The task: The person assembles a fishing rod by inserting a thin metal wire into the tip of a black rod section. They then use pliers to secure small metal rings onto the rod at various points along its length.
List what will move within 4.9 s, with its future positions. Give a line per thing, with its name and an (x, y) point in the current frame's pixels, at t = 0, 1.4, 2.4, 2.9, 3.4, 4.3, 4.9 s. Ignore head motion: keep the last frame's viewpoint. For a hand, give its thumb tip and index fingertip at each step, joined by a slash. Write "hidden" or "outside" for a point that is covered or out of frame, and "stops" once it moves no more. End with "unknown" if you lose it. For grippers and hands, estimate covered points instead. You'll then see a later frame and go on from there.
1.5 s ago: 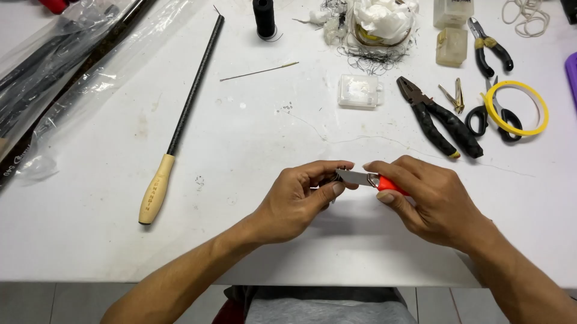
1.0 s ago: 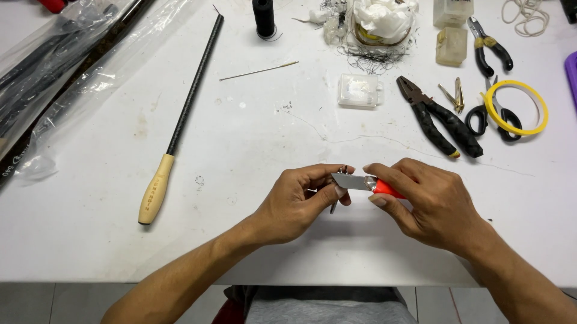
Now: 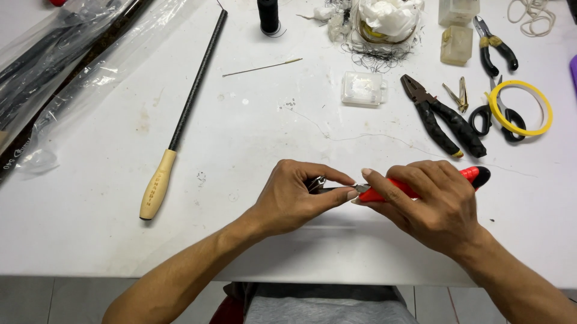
red utility knife: (404, 187) (544, 103) (555, 60) (556, 72) stops
silver nail clipper: (316, 184) outside (296, 115) (357, 126) (427, 119) (489, 122) (485, 115)
black fishing rod with wooden handle: (185, 115) (185, 115) (185, 115) (185, 115) (185, 115) (161, 35) (206, 51)
left hand: (354, 192)/(355, 191) outside/(365, 2) (310, 112)/(311, 113) (371, 125)/(366, 124) (244, 50)/(256, 67) (162, 47)/(159, 31) (211, 56)/(216, 47)
right hand: (358, 195)/(367, 171) (530, 97)/(532, 78) (538, 43)/(576, 36) (357, 153)/(353, 113) (418, 139)/(424, 116) (502, 107)/(484, 116) (478, 119)/(477, 96)

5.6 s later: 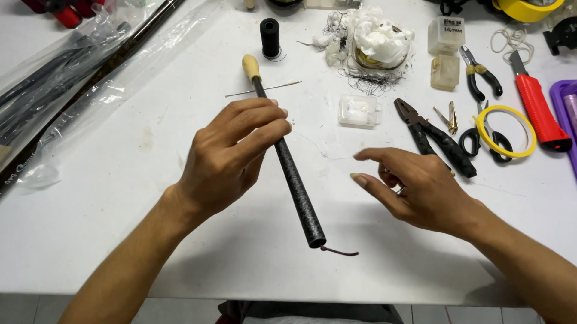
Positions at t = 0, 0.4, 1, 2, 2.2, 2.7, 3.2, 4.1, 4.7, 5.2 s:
silver nail clipper: (400, 190) hidden hidden (472, 72) (490, 65) hidden hidden (470, 77) hidden hidden
black fishing rod with wooden handle: (279, 144) (252, 136) (209, 132) (205, 129) (203, 129) (205, 128) (205, 128) (204, 130) (205, 130) (212, 132)
thin metal needle: (267, 88) (267, 88) (251, 88) (455, 84) (480, 51) (453, 68) (440, 71) (451, 66) (443, 66) (441, 71)
small yellowish plastic box: (444, 72) (444, 72) (444, 72) (444, 72) (447, 64) (440, 65) (432, 62) (433, 56) stops
left hand: (270, 125)/(285, 129) (251, 126)/(262, 121) (222, 121)/(225, 118) (218, 116)/(221, 115) (217, 115)/(220, 113) (220, 115)/(221, 116) (218, 113)/(221, 114) (219, 114)/(221, 115) (220, 115)/(221, 115) (225, 118)/(227, 118)
right hand: (360, 182)/(360, 160) (301, 126)/(300, 115) (269, 78)/(270, 76) (457, 66)/(458, 77) (480, 55)/(488, 62) (452, 70)/(458, 65) (444, 77)/(448, 74) (448, 68)/(460, 73) (442, 72)/(453, 76) (437, 74)/(455, 81)

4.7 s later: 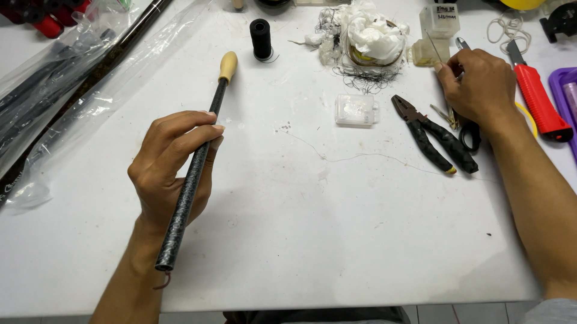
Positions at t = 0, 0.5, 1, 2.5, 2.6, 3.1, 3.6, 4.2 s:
black fishing rod with wooden handle: (202, 149) (209, 151) (247, 154) (264, 152) (261, 153) (255, 149) (270, 148) (302, 120)
black thread spool: (261, 40) (261, 40) (261, 40) (261, 40) (261, 40) (266, 9) (274, 10) (274, 10)
left hand: (217, 130)/(218, 131) (222, 133)/(224, 133) (243, 148)/(256, 148) (261, 151)/(273, 150) (257, 151)/(269, 149) (249, 148)/(264, 148) (260, 144)/(277, 146) (278, 110)/(308, 109)
right hand: (440, 67)/(451, 71) (435, 69)/(453, 76) (442, 61)/(458, 67) (305, 57)/(327, 29) (283, 52)/(302, 7) (263, 18)/outside (282, 29)/(294, 6) (335, 177)/(332, 172)

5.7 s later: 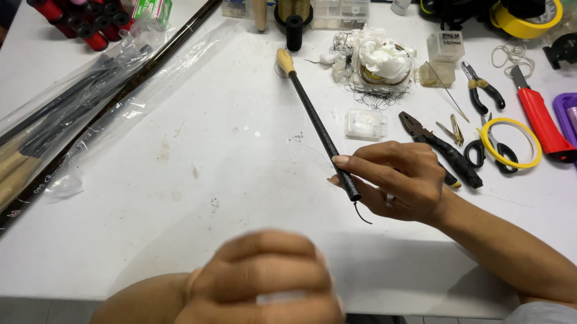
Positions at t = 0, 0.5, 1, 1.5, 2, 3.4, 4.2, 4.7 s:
silver nail clipper: (389, 198) (388, 196) (391, 193) (396, 188) (397, 186) (396, 186) (395, 181) (396, 176)
right hand: (337, 173)/(342, 160) (359, 170)/(340, 159) (360, 169)/(347, 156) (365, 160)/(351, 150) (365, 157)/(351, 148) (365, 156)/(350, 148) (355, 156)/(353, 131) (356, 153)/(353, 128)

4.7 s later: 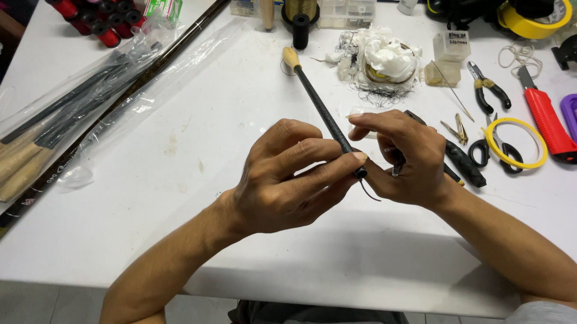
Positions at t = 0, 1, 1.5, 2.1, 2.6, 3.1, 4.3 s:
silver nail clipper: (397, 169) (432, 132) (405, 139) (371, 154) (325, 126) (320, 120) (315, 120)
black fishing rod with wooden handle: (324, 111) hidden hidden (220, 212) (241, 220) (237, 209) (237, 203)
right hand: (358, 146)/(356, 121) (388, 124)/(408, 88) (400, 156)/(397, 155) (367, 170)/(369, 170) (327, 136)/(336, 111) (318, 128)/(329, 115) (316, 128)/(325, 113)

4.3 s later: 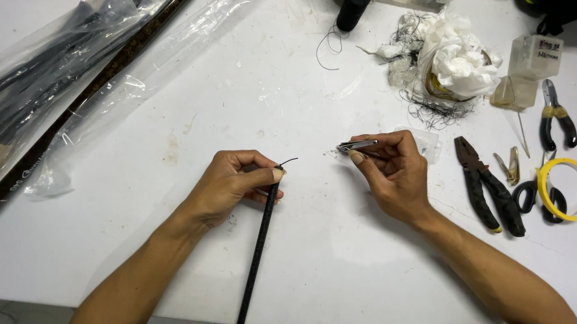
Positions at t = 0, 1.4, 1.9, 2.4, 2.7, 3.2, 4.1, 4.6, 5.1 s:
silver nail clipper: (356, 146) (357, 145) (357, 147) (432, 160) (473, 165) (456, 160) (452, 161) (452, 160) (470, 179)
black fishing rod with wooden handle: (258, 252) (253, 253) (252, 252) (264, 262) (310, 272) (333, 285) (330, 287) (330, 290) (337, 304)
left hand: (281, 176)/(284, 176) (278, 177)/(281, 176) (276, 176)/(279, 175) (293, 183)/(290, 185) (348, 195)/(341, 200) (377, 216)/(372, 209) (371, 225)/(369, 215) (372, 226)/(369, 217) (383, 237)/(375, 240)
right hand: (356, 156)/(371, 139) (359, 153)/(371, 138) (359, 153)/(372, 139) (427, 168)/(455, 160) (470, 169)/(495, 169) (453, 163)/(474, 163) (451, 165)/(472, 163) (450, 165)/(472, 163) (461, 188)/(498, 193)

